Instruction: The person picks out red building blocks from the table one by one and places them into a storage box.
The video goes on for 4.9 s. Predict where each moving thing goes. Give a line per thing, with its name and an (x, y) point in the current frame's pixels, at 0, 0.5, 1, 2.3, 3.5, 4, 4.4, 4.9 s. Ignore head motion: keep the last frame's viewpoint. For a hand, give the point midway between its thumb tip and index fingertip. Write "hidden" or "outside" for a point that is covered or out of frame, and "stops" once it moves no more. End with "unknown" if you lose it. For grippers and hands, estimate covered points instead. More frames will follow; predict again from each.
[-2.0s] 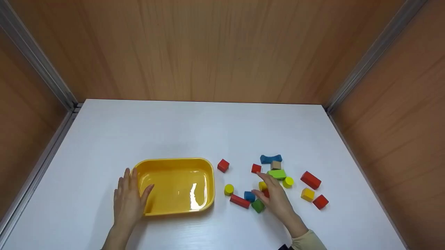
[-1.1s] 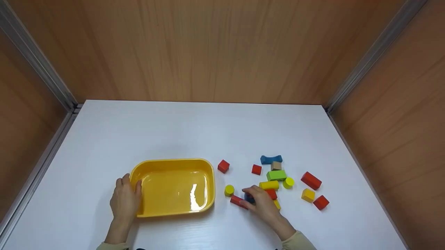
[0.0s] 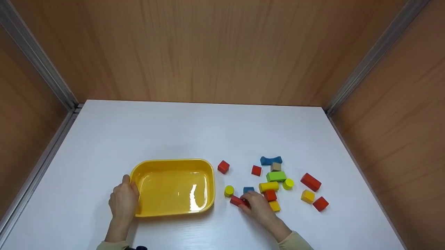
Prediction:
long red block: (239, 203) (239, 202) (233, 198) (199, 192) (187, 205) stops
right hand: (236, 204) (235, 204) (229, 199) (196, 195) (184, 206) (184, 207) (184, 208) (186, 204)

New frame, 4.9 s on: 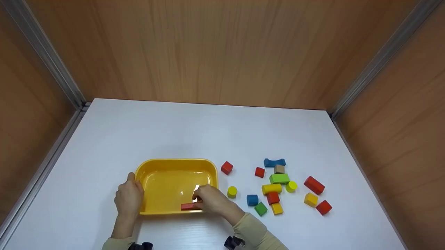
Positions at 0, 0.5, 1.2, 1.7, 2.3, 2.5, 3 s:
right hand: (189, 203) (193, 192) (211, 171) (219, 164) stops

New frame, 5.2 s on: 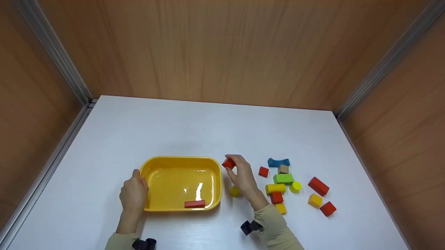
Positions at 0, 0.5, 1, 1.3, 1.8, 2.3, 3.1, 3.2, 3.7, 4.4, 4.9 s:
red cube: (229, 164) (218, 166) (207, 170) (204, 174) (200, 179) (199, 183) stops
right hand: (221, 163) (211, 165) (201, 169) (197, 173) (194, 178) (193, 182) (195, 185) (195, 186) (195, 183) (202, 179) (217, 174)

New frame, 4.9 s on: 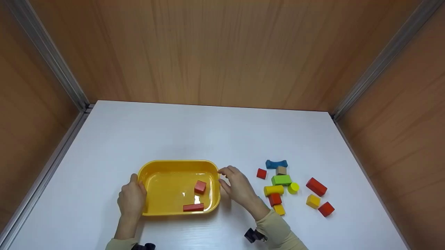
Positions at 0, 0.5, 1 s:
right hand: (215, 177) (230, 177) (245, 175)

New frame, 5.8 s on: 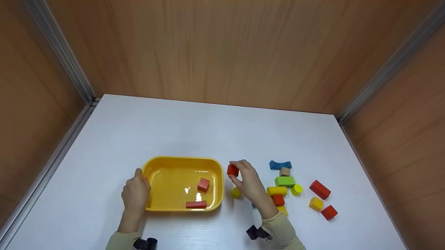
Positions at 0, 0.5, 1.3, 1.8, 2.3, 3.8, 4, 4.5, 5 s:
red cube: (233, 170) (219, 169) (199, 178) (189, 183) (185, 188) stops
right hand: (226, 170) (212, 170) (192, 178) (183, 183) (179, 189) (181, 194) (180, 194) (178, 192) (183, 188)

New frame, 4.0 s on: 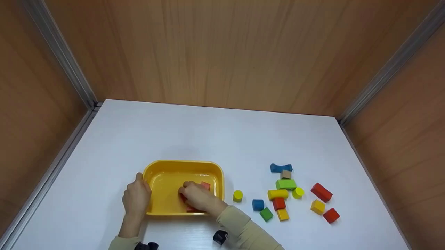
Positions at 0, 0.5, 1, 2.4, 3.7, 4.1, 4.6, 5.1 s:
right hand: (181, 197) (178, 196) (183, 191) (227, 187) (269, 192) (279, 196) (278, 201) (277, 203)

